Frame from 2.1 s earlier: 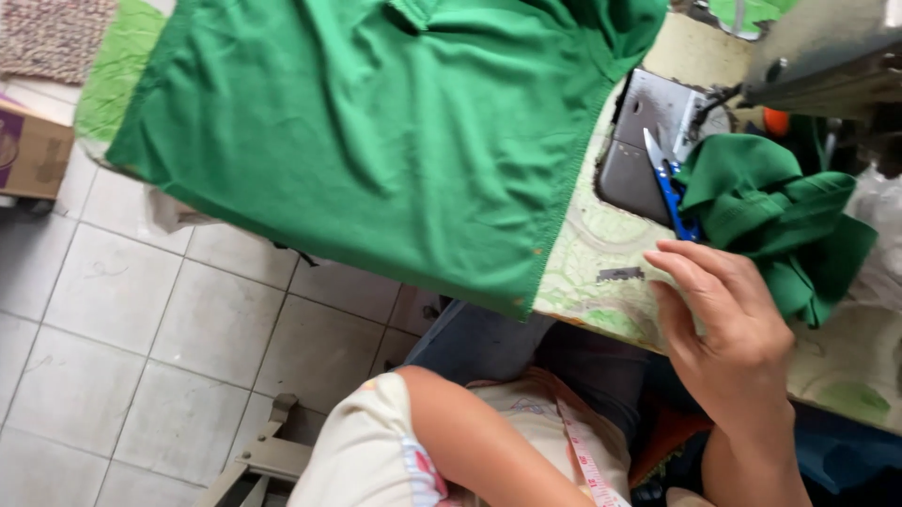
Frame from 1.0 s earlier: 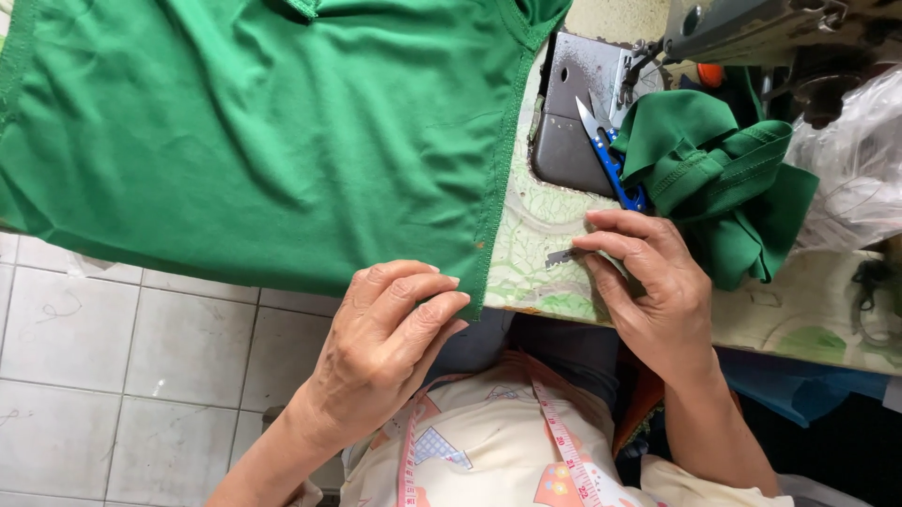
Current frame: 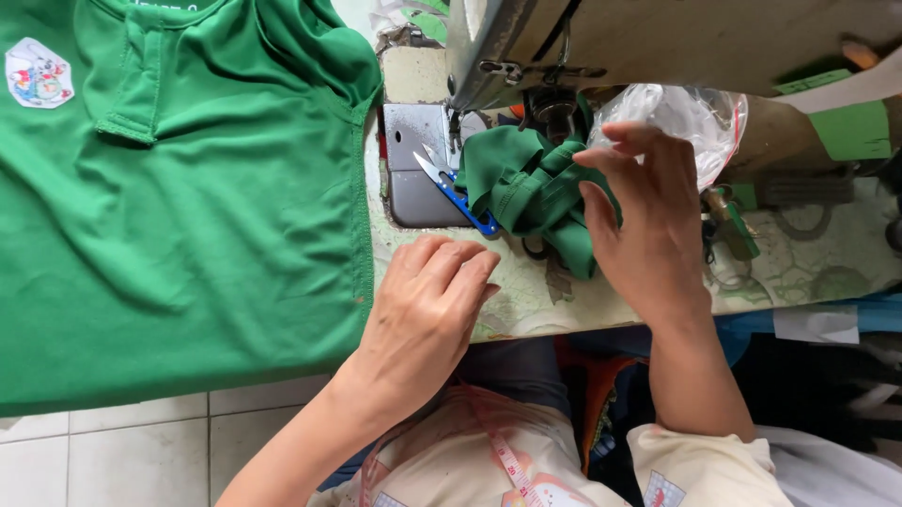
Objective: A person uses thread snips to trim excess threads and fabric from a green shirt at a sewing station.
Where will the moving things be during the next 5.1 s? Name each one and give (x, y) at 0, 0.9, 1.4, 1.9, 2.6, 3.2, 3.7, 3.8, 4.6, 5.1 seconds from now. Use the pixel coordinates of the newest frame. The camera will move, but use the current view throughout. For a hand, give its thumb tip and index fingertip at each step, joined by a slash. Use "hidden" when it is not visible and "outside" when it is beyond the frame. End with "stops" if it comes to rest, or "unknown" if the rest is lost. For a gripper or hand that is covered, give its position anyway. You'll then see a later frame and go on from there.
bundle of green fabric strips: (533, 190) (532, 182) (533, 188) (534, 187) (533, 185) (532, 184) (532, 193) (532, 194) (543, 182) (551, 181)
left hand: (490, 278)/(493, 263) (494, 246)/(490, 199) (479, 251)/(491, 244) (492, 253)/(482, 244) (486, 264)/(480, 251) (483, 266)/(482, 246) (459, 282)/(459, 301) (464, 286)/(461, 307) (351, 318)/(350, 312) (356, 354)/(356, 344)
right hand: (582, 179)/(579, 167) (514, 227)/(519, 217) (526, 252)/(512, 255) (515, 258)/(512, 240) (517, 255)/(516, 233) (506, 267)/(504, 248) (511, 291)/(507, 295) (511, 287)/(504, 295) (588, 169)/(604, 135) (468, 277)/(461, 260)

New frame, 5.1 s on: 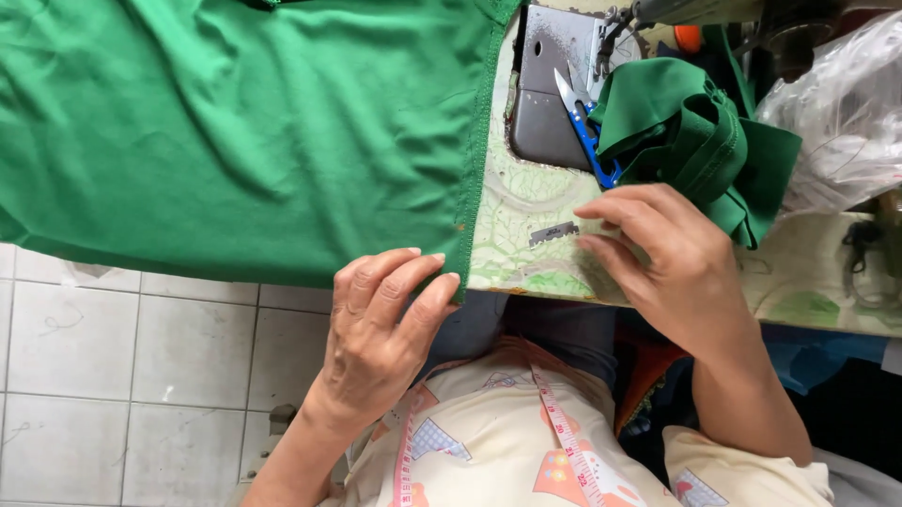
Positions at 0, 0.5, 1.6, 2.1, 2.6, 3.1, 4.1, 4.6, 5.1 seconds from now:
green polo shirt: (247, 127) (247, 127) (233, 188) (253, 175) (260, 196) (252, 194) (258, 198) (255, 205) (263, 206)
blue thread snips: (585, 130) (585, 130) (484, 329) (482, 334) (481, 298) (452, 304) (442, 311) (443, 319) (440, 319)
left hand: (450, 290)/(452, 280) (449, 287)/(459, 289) (394, 379)/(407, 368) (384, 330)/(374, 272) (431, 321)/(425, 313) (425, 308)/(413, 305) (433, 316)/(410, 297) (414, 314)/(385, 285) (414, 314)/(387, 289)
right hand: (584, 233)/(584, 212) (588, 163)/(586, 130) (439, 327)/(444, 299) (443, 325)/(443, 304) (474, 308)/(475, 294) (453, 310)/(444, 303) (446, 319)/(438, 310) (445, 323)/(437, 318) (449, 323)/(436, 320)

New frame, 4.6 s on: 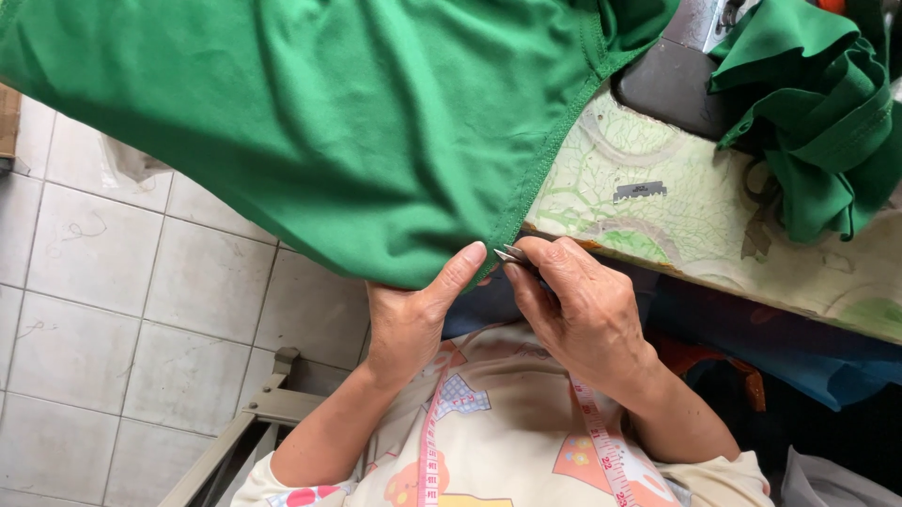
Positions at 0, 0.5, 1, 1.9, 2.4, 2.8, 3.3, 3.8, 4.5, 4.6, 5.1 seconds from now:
blue thread snips: (516, 256) (514, 256) (514, 255) (555, 269) (622, 213) (679, 299) (529, 266) (523, 265) (527, 259) stops
left hand: (480, 251)/(452, 217) (481, 250)/(456, 221) (484, 250)/(456, 220) (496, 251)/(457, 218) (490, 251)/(465, 233) (471, 260)/(457, 240) (485, 262)/(470, 263) (488, 262)/(470, 266) (490, 261)/(464, 263) (490, 259)/(459, 237) (496, 260)/(458, 219)
right hand: (515, 262)/(509, 255) (519, 263)/(508, 257) (521, 260)/(508, 255) (512, 267)/(518, 258) (596, 191)/(607, 198) (624, 311)/(647, 317) (525, 277)/(523, 256) (525, 273)/(522, 252) (527, 269)/(526, 248) (527, 267)/(525, 249) (520, 266)/(512, 248)

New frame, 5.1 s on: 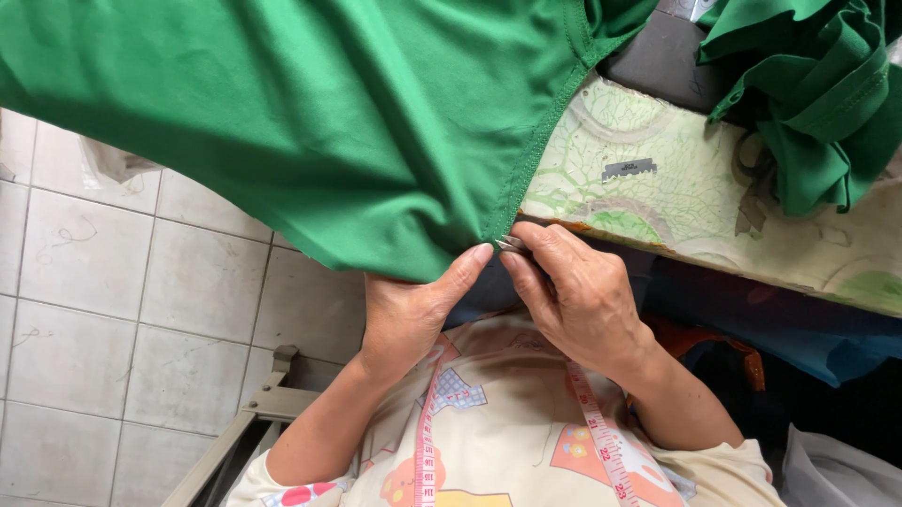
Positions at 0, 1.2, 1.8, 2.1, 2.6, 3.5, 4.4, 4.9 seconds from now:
green polo shirt: (331, 99) (329, 103) (341, 113) (347, 113) (365, 113) (362, 124) (360, 124) (364, 118)
blue thread snips: (513, 245) (514, 254) (522, 281) (582, 260) (728, 210) (568, 298) (562, 307) (569, 311)
left hand: (484, 249)/(445, 208) (481, 251)/(460, 233) (494, 257)/(462, 222) (493, 258)/(462, 224) (483, 272)/(454, 237) (506, 291)/(457, 235) (486, 275)/(463, 270) (495, 284)/(490, 284)
right hand: (509, 254)/(500, 236) (513, 260)/(502, 247) (519, 277)/(512, 276) (518, 271)/(510, 269) (682, 207)/(685, 226) (519, 277)/(523, 283) (507, 297)/(524, 280) (522, 284)/(521, 293)

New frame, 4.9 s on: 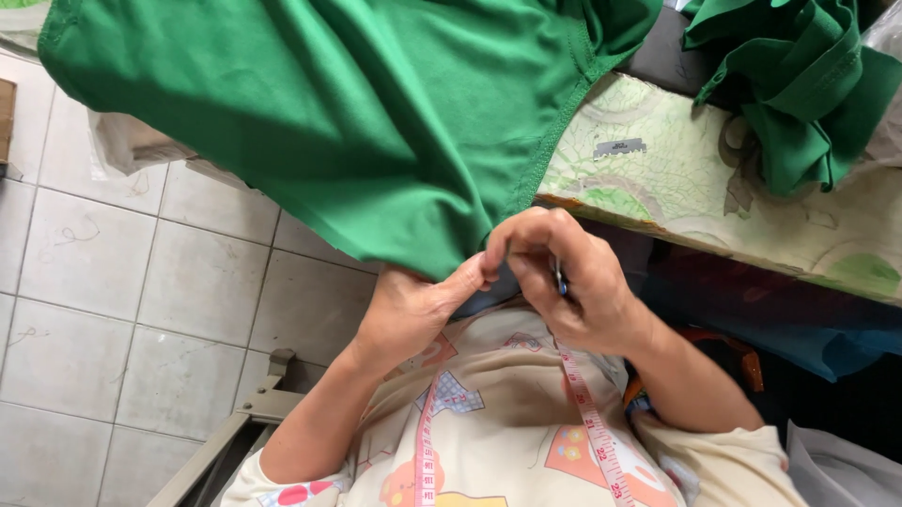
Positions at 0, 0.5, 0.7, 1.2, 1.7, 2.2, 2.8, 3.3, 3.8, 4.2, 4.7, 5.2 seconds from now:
green polo shirt: (366, 96) (362, 92) (362, 93) (364, 102) (382, 107) (383, 94) (381, 97) (381, 97) (388, 106) (389, 86) (380, 77) (382, 68)
blue thread snips: (560, 276) (544, 268) (568, 252) (601, 298) (560, 267) (588, 256) (594, 293) (613, 279) (567, 276) (579, 266) (586, 246) (635, 235)
left hand: (489, 260)/(485, 261) (466, 262)/(461, 263) (460, 261)/(460, 265) (457, 275)/(446, 275) (470, 279)/(466, 283) (512, 278)/(501, 268) (494, 279)/(487, 272) (486, 294)/(481, 285) (480, 312)/(481, 293) (508, 284)/(504, 275) (482, 271)/(477, 265) (476, 308)/(481, 270)
right hand: (515, 252)/(514, 259) (556, 231)/(542, 213) (591, 201)/(581, 201) (590, 283)/(559, 279) (517, 265)/(515, 271) (523, 255)/(527, 264) (580, 227)/(586, 233) (553, 291)/(544, 301) (519, 273)/(517, 284) (517, 277)/(513, 289) (531, 241)/(523, 249) (631, 212)/(600, 223)

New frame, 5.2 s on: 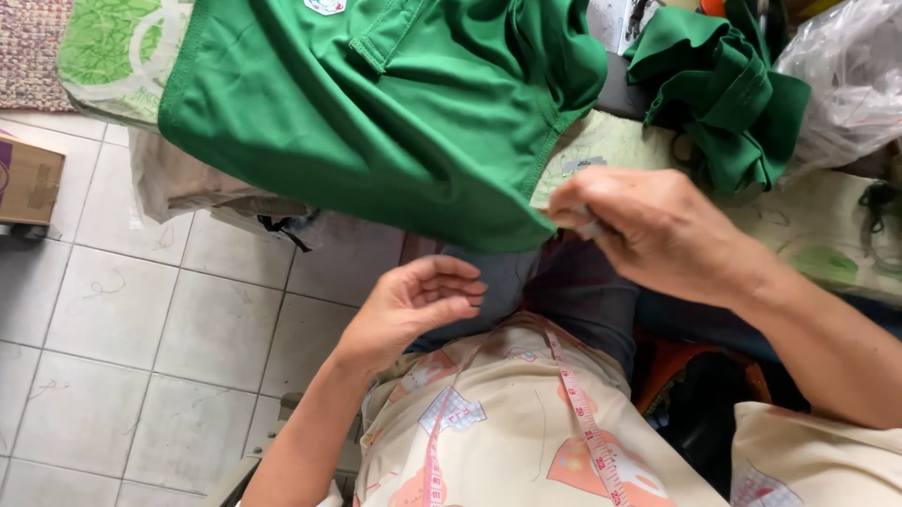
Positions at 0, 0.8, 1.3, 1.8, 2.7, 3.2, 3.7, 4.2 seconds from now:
green polo shirt: (381, 106) (401, 123) (348, 160) (336, 171) (433, 118) (429, 142) (441, 158) (434, 162)
blue thread snips: (592, 225) (636, 236) hidden hidden (557, 285) (739, 171) (520, 268) (542, 259)
left hand: (468, 307)/(473, 277) (523, 289)/(512, 266) (477, 291)/(472, 282) (466, 298)/(468, 292) (499, 281)/(477, 296) (447, 276)/(447, 270) (443, 302)/(443, 294) (423, 316)/(420, 293)
right hand: (587, 208)/(562, 218) (577, 248)/(576, 255) unknown

